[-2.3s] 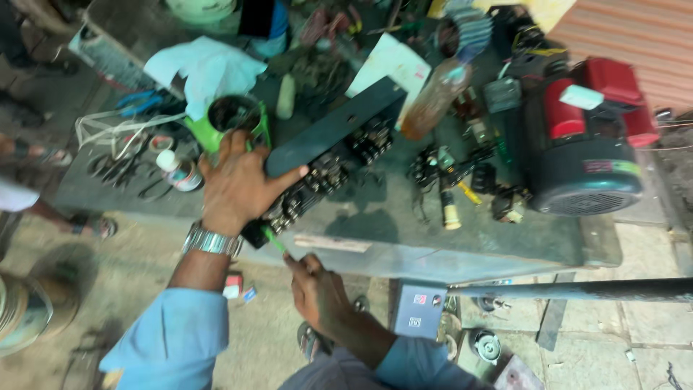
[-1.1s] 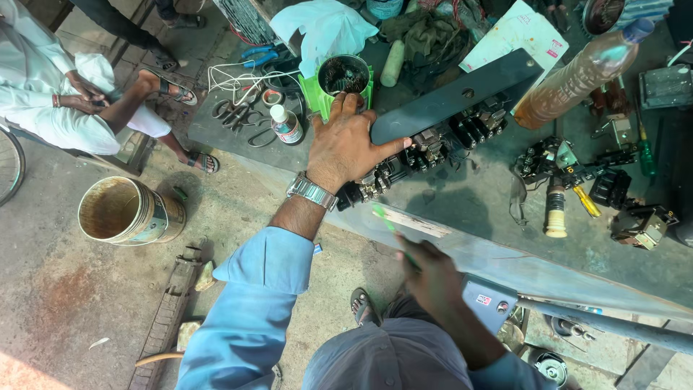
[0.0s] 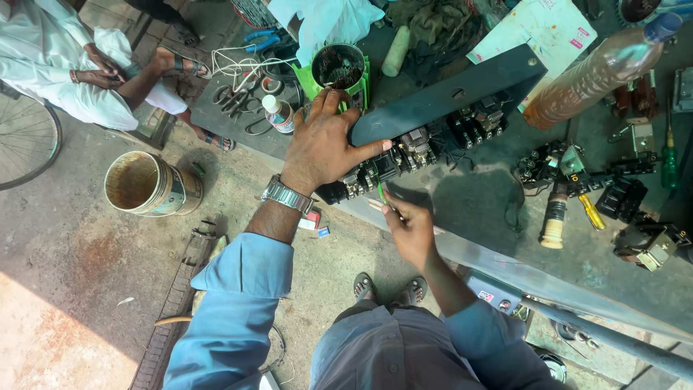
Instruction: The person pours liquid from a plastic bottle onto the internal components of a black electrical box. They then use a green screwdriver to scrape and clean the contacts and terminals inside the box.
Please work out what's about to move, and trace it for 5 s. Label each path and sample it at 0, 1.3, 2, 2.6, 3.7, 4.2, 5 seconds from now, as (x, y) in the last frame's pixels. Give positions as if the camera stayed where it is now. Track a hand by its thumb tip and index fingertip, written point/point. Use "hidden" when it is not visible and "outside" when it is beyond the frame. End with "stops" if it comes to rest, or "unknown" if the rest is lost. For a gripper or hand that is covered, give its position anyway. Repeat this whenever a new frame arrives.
green toothbrush: (382, 197) (401, 184) (395, 181) (420, 204) (424, 192) (421, 190) (537, 232)
black electrical box: (431, 127) (435, 127) (434, 128) (435, 132) (445, 128) (443, 122) (446, 121)
left hand: (389, 150)/(357, 120) (395, 148)/(373, 117) (397, 151)/(372, 120) (397, 149)/(374, 120) (403, 157)/(382, 112) (400, 151)/(380, 109) (401, 149)/(377, 108)
right hand: (384, 211)/(382, 192) (397, 200)/(399, 193) (392, 193)/(400, 184) (415, 215)/(422, 202) (424, 207)/(429, 197) (420, 206)/(426, 196) (516, 235)/(490, 229)

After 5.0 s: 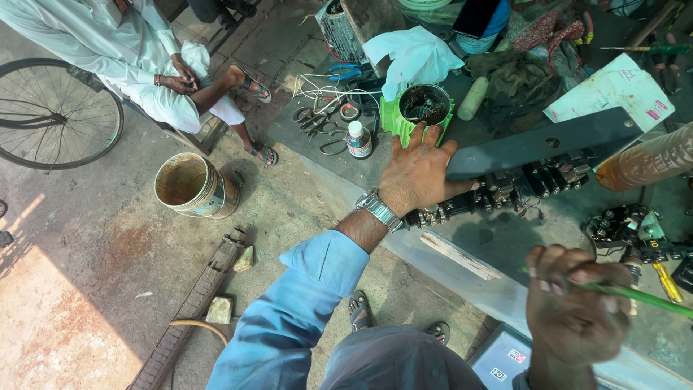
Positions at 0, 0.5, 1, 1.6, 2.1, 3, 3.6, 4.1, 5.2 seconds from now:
green toothbrush: (628, 294) (472, 245) (473, 233) (478, 246) (422, 236) (409, 245) (408, 240) (416, 240) (415, 245)
left hand: (473, 189)/(449, 147) (470, 191)/(450, 147) (474, 193)/(452, 150) (474, 188)/(450, 148) (476, 188)/(451, 151) (467, 202)/(461, 158) stops
right hand: (601, 293)/(571, 283) (475, 269)/(477, 254) (475, 253)/(480, 240) (482, 259)/(477, 255) (426, 251)/(425, 232) (416, 266)/(404, 275) (413, 257)/(404, 267) (420, 258)/(414, 270) (416, 263)/(411, 275)

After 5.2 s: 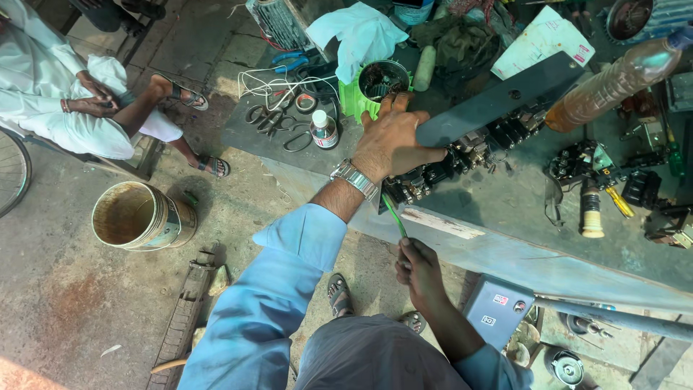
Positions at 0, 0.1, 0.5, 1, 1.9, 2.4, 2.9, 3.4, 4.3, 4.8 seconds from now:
green toothbrush: (398, 221) (394, 217) (400, 223) (399, 224) (409, 228) (402, 207) (401, 206) (410, 225) (417, 210) (419, 200)
black electrical box: (484, 132) (483, 131) (484, 132) (484, 133) (484, 135) (483, 137) (482, 139) (480, 141) (487, 137) (502, 137)
left hand: (440, 162)/(428, 125) (440, 163)/(429, 127) (438, 161)/(427, 122) (439, 162)/(425, 123) (439, 164)/(428, 127) (438, 168)/(428, 128) (438, 166)/(428, 127) (432, 168)/(424, 128) (439, 167)/(429, 130) (452, 168)/(442, 127)
right hand: (404, 238)/(402, 250) (399, 233)/(395, 244) (405, 242)/(404, 255) (407, 238)/(403, 251) (412, 238)/(405, 238) (412, 233)/(410, 213) (412, 232)/(409, 217) (419, 246)/(418, 229) (428, 234)/(424, 217) (426, 215)/(423, 201)

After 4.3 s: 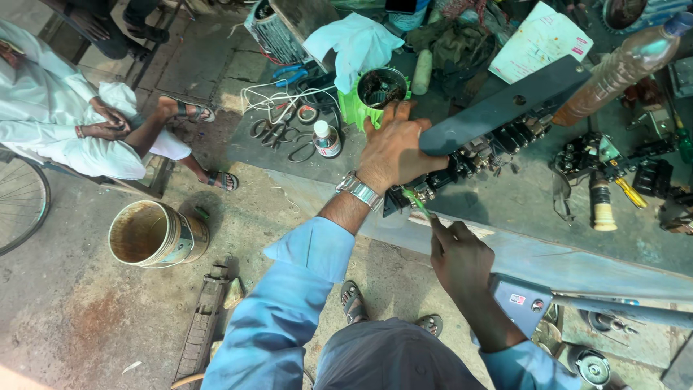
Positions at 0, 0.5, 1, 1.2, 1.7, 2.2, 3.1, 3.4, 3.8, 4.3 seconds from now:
green toothbrush: (424, 212) (426, 202) (442, 237) (428, 228) (446, 235) (429, 226) (411, 225) (429, 238) (423, 238) (430, 228)
black electrical box: (489, 135) (505, 135) (502, 127) (504, 129) (503, 126) (502, 127) (486, 130) (484, 130) (475, 136) (456, 144)
left hand: (443, 168)/(431, 133) (457, 168)/(444, 129) (460, 161)/(446, 124) (461, 164)/(447, 126) (460, 160)/(445, 122) (459, 161)/(442, 121) (437, 161)/(421, 125) (431, 162)/(414, 129) (429, 164)/(415, 135) (417, 166)/(404, 139)
right hand: (436, 236)/(432, 219) (434, 217)/(430, 203) (453, 238)/(446, 229) (432, 229)/(426, 227) (454, 242)/(451, 238) (431, 229)/(427, 222) (410, 231)/(407, 233) (431, 249)/(428, 243) (427, 250)/(422, 243) (427, 234)/(423, 231)

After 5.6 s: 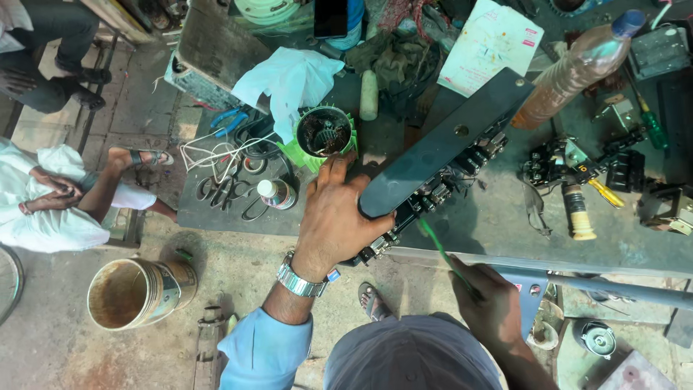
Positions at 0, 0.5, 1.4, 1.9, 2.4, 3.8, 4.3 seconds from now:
green toothbrush: (444, 255) (424, 236) (413, 213) (449, 220) (430, 209) (398, 223) (414, 243)
left hand: (389, 219)/(370, 191) (391, 219)/(372, 182) (407, 209)/(368, 177) (388, 202)/(353, 177) (388, 216)/(364, 185) (384, 210)/(368, 176) (385, 206)/(369, 175)
right hand: (453, 278)/(451, 257) (439, 261)/(429, 245) (438, 242)/(423, 216) (464, 246)/(457, 224) (450, 231)/(442, 214) (416, 247)/(408, 228) (440, 267)/(424, 246)

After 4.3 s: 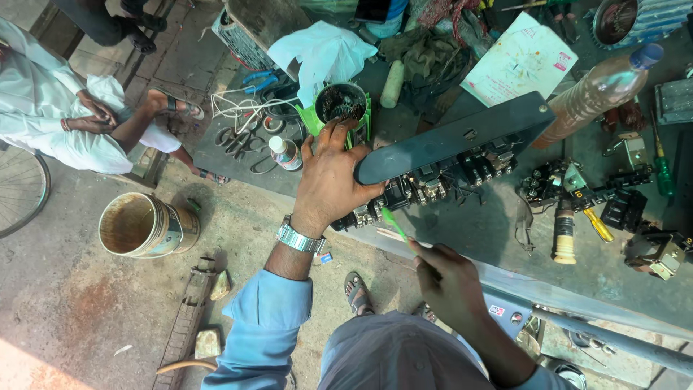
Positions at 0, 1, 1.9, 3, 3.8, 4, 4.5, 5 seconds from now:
green toothbrush: (401, 233) (407, 213) (435, 225) (460, 200) (558, 175) (572, 129) (552, 116) (475, 138)
black electrical box: (445, 161) (444, 164) (449, 165) (432, 170) (403, 166) (407, 171) (418, 183) (416, 225)
left hand: (380, 189)/(372, 157) (379, 195)/(372, 163) (379, 194)/(373, 162) (362, 191)/(355, 154) (326, 196)/(303, 172) (330, 213)/(298, 181) (306, 206)/(311, 211) (307, 219)/(315, 252)
right hand: (420, 260)/(409, 237) (406, 235)/(405, 206) (448, 232)/(433, 218) (466, 224)/(470, 206) (551, 198)/(543, 198) (538, 154)/(548, 141) (530, 133)/(542, 140) (486, 152)/(498, 148)

